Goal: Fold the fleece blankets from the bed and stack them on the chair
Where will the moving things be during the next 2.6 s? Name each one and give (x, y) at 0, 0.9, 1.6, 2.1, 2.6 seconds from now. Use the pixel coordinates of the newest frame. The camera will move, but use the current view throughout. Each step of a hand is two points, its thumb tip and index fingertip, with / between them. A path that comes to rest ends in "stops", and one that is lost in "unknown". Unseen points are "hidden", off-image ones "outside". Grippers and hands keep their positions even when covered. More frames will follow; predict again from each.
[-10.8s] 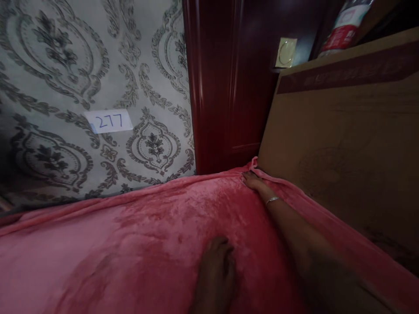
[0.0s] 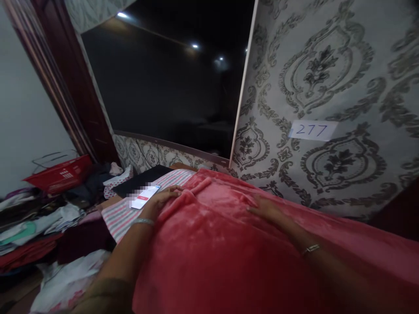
pink fleece blanket: (262, 253) (262, 242) (258, 243) (270, 256) (274, 241)
left hand: (181, 195)/(182, 190) (201, 182)/(197, 184) (188, 180)/(190, 181) (181, 190)/(182, 190) (196, 175)/(196, 175)
right hand: (250, 208)/(248, 197) (254, 202)/(255, 205) (264, 206)/(261, 208) unknown

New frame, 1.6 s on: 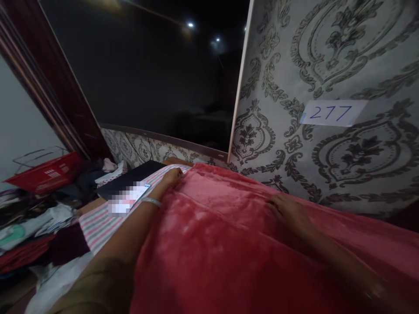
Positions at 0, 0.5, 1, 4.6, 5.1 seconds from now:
pink fleece blanket: (262, 249) (276, 263) (281, 246) (301, 298) outside
left hand: (182, 177)/(184, 178) (173, 189)/(174, 189) (191, 171)/(191, 171) (175, 188)/(173, 182) unknown

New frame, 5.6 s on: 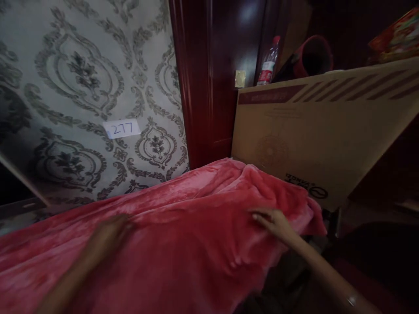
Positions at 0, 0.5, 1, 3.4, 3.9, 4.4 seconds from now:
pink fleece blanket: (177, 244) (203, 217) (200, 210) (204, 205) (196, 214) (187, 211)
left hand: (131, 220)/(133, 220) (186, 210)/(186, 203) (185, 212)/(188, 203) (158, 204)/(156, 204) unknown
right hand: (253, 215)/(245, 213) (238, 164)/(232, 161) (236, 161)/(236, 162) (231, 161)/(226, 159) (287, 177)/(285, 181) (280, 175)/(278, 175)

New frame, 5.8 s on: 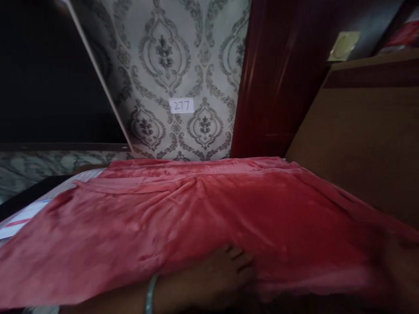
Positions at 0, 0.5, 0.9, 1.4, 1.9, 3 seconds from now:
pink fleece blanket: (203, 218) (192, 226) (194, 222) (188, 215) (186, 216) (180, 209)
left hand: (248, 296)/(260, 276) (153, 208)/(162, 201) (152, 183)/(153, 187) (159, 180)/(158, 183) (159, 180)/(160, 182) (124, 185)/(123, 186)

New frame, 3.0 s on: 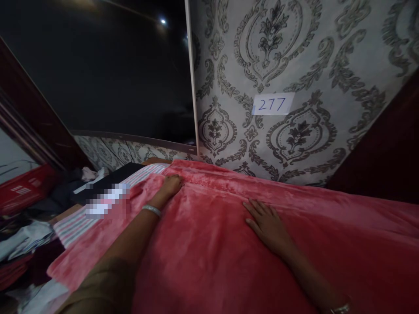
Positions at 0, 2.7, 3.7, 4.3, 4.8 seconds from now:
pink fleece blanket: (245, 240) (228, 224) (244, 237) (257, 248) (291, 258)
right hand: (246, 219)/(242, 204) (247, 222)/(243, 207) (250, 216)/(245, 201) (257, 203)/(253, 194) (418, 233)/(397, 215)

